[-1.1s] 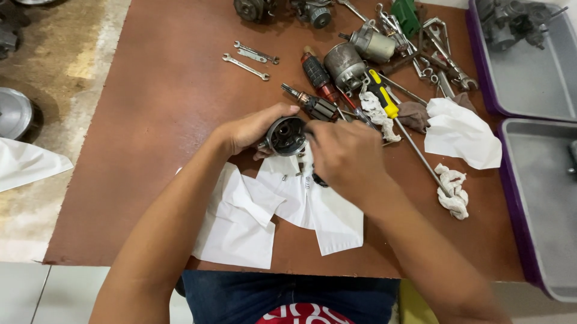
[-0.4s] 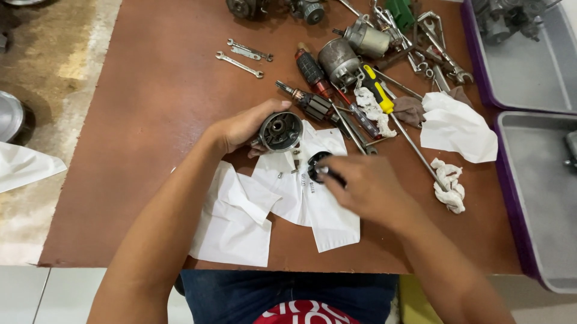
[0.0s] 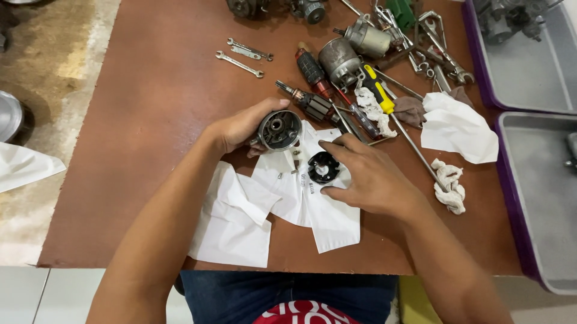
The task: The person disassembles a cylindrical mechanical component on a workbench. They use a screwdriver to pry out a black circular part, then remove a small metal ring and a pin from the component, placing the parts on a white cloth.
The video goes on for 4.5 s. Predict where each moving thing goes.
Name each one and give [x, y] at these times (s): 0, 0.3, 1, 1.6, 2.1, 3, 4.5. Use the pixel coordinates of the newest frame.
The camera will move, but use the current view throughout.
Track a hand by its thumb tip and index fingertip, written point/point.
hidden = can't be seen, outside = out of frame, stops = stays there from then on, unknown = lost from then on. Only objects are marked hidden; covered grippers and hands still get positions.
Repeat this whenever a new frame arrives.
round metal motor end housing: [279, 131] [278, 129] [261, 126] [249, 134] [250, 129] [240, 111] hidden
left hand: [284, 95]/[267, 138] [284, 92]/[269, 136] [271, 96]/[247, 131] [274, 117]/[239, 133] [271, 118]/[228, 121] [260, 111]/[218, 107] [253, 42]/[284, 48]
right hand: [328, 194]/[324, 147] [328, 187]/[324, 149] [328, 185]/[325, 149] [325, 184]/[324, 146] [325, 182]/[324, 144] [322, 181]/[321, 145] [319, 181]/[329, 132]

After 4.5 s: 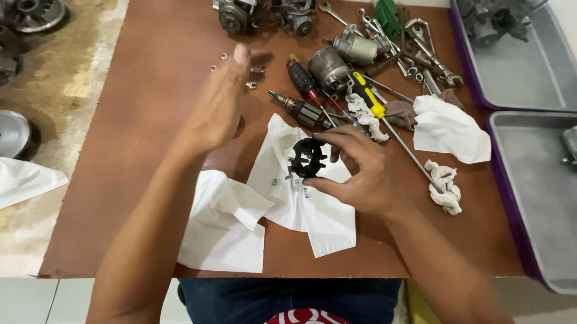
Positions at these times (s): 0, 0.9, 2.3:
black circular brush holder: [307, 157] [328, 122] [304, 120]
left hand: [236, 54]/[271, 59] [306, 115]/[316, 112] [296, 125]/[306, 107]
right hand: [309, 184]/[317, 136] [353, 121]/[331, 123] [345, 136]/[336, 114]

